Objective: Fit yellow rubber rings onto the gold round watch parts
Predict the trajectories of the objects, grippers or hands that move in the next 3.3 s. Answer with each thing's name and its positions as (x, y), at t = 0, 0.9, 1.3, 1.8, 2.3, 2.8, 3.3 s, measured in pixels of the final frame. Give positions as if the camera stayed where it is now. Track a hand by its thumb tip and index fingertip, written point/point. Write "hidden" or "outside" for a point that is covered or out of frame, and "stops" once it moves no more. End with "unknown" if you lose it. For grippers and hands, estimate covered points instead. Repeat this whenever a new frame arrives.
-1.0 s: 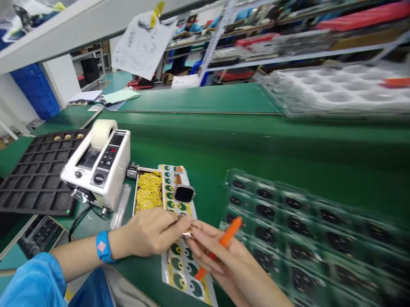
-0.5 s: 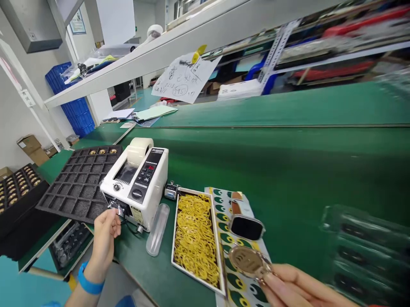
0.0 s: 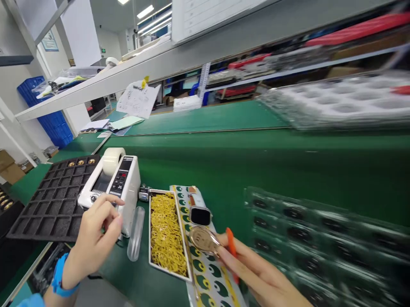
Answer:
gold round watch case: hidden (200, 272) (203, 278) (208, 291) (197, 285) (190, 281) (180, 241)
orange plastic stick: hidden (235, 246) (233, 249) (237, 250) (233, 249) (231, 254) (246, 260)
left hand: (121, 214)/(119, 230) (202, 237)/(192, 254) (202, 242)/(194, 254) (202, 241)/(212, 241) (231, 282)/(232, 255) (226, 278)/(228, 258) (196, 225)/(191, 223)

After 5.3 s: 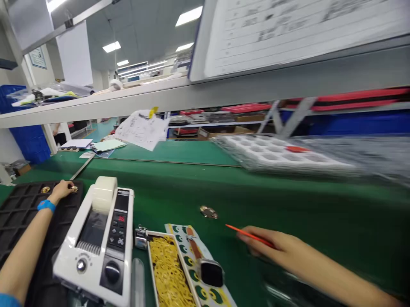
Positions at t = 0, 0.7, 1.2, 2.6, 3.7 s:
gold round watch case: (73, 188) outside (215, 294) outside outside
orange plastic stick: (251, 237) outside outside outside outside
left hand: (76, 186)/(74, 185) outside (226, 306)/(205, 277) outside outside
right hand: (233, 215)/(244, 230) outside outside outside outside

